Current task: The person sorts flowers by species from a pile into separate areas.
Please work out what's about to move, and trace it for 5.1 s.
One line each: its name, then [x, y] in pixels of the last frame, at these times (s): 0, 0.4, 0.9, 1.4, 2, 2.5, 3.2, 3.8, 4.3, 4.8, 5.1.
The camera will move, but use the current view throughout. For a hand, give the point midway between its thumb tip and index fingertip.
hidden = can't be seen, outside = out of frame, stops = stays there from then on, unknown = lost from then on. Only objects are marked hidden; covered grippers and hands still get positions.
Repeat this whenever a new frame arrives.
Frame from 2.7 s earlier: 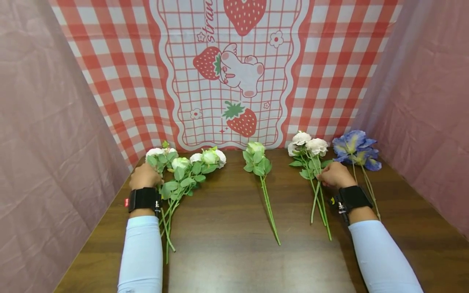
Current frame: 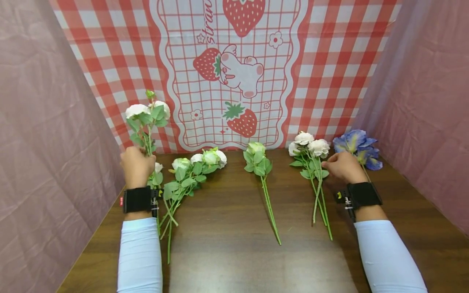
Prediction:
white rose spray with bud: [149, 138] [152, 123] [173, 115] [208, 114] [236, 119] [251, 125] [260, 119] [262, 120] [261, 119] [255, 119] [253, 119]
left hand: [157, 156] [162, 141] [181, 136] [216, 140] [243, 152] [257, 160] [259, 158] [268, 160] [266, 161] stops
right hand: [327, 164] [328, 152] [324, 142] [310, 139] [283, 152] [258, 182] [262, 178] [261, 175] stops

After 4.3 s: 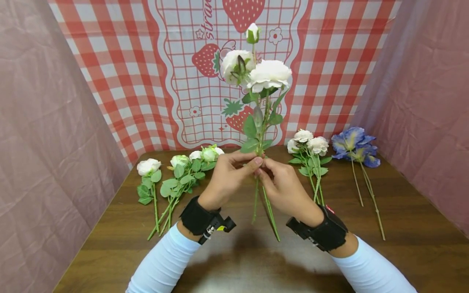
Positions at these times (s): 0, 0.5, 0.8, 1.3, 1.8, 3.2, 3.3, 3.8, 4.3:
white rose spray with bud: [261, 116] [255, 115] [253, 115] [251, 116] [251, 115] [294, 104] [295, 106] [299, 121] [304, 135]
left hand: [266, 158] [265, 158] [264, 159] [263, 160] [263, 161] [237, 149] [233, 150] [209, 159] [186, 172]
right hand: [259, 172] [259, 171] [259, 172] [256, 173] [257, 177] [292, 150] [295, 150] [301, 155] [306, 165]

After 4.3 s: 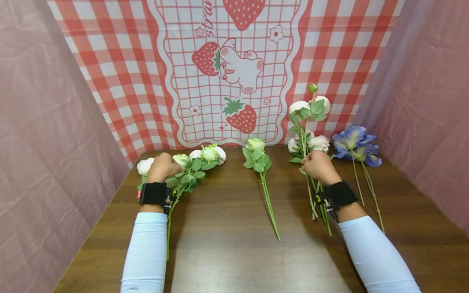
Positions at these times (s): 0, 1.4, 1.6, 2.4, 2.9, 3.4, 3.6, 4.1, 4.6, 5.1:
white rose spray with bud: [305, 135] [311, 146] stops
pale green rose: [199, 165] [195, 165] [194, 164] [184, 154] [178, 135] [181, 123] [190, 120] [207, 117] [226, 116] [247, 122]
left hand: [186, 172] [180, 190] [179, 189] [177, 179] [176, 163] [186, 152] [195, 149] [216, 148] [236, 152] [252, 159]
right hand: [307, 164] [315, 173] [314, 173] [313, 169] [313, 163] [307, 160] [302, 155] [290, 154] [263, 166] [249, 179]

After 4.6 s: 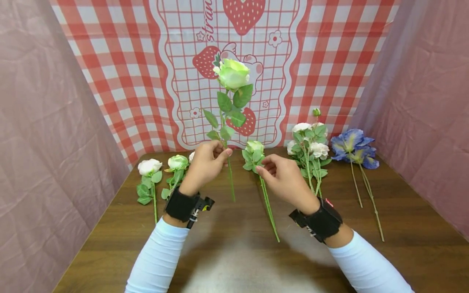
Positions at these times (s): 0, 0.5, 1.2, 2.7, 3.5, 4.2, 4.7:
pale green rose: [227, 116] [247, 122] [248, 120] [245, 121] [247, 119] [260, 127] [257, 149]
left hand: [236, 153] [252, 160] [256, 159] [258, 160] [258, 158] [225, 152] [210, 156]
right hand: [263, 167] [248, 180] [253, 180] [252, 179] [256, 174] [268, 174] [269, 184]

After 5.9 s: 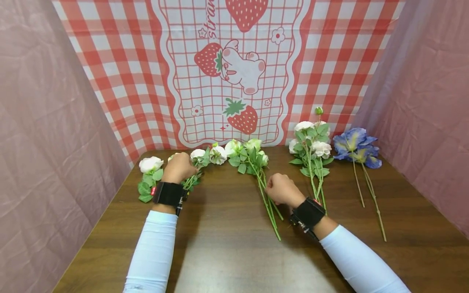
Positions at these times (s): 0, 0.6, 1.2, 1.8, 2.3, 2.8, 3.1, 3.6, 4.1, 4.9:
white rose spray with bud: [199, 169] [199, 169] [194, 172] [189, 163] [187, 143] [188, 131] [190, 120] [214, 111] [243, 116] [255, 123]
left hand: [198, 172] [190, 178] [189, 187] [182, 182] [179, 165] [186, 157] [193, 147] [220, 148] [248, 158] [258, 162]
right hand: [272, 190] [269, 188] [270, 188] [270, 187] [271, 185] [273, 180] [272, 173] [269, 166] [260, 172] [256, 179]

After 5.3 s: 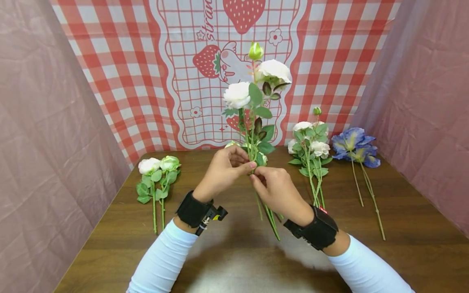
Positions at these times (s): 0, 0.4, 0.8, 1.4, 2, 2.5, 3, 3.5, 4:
white rose spray with bud: [253, 123] [254, 121] [250, 119] [245, 120] [238, 122] [241, 122] [259, 110] [282, 102] [305, 109]
left hand: [256, 162] [254, 162] [259, 158] [259, 158] [259, 156] [262, 155] [237, 148] [204, 144] [179, 160]
right hand: [256, 180] [259, 176] [259, 174] [257, 174] [254, 169] [256, 169] [272, 157] [290, 145] [309, 141]

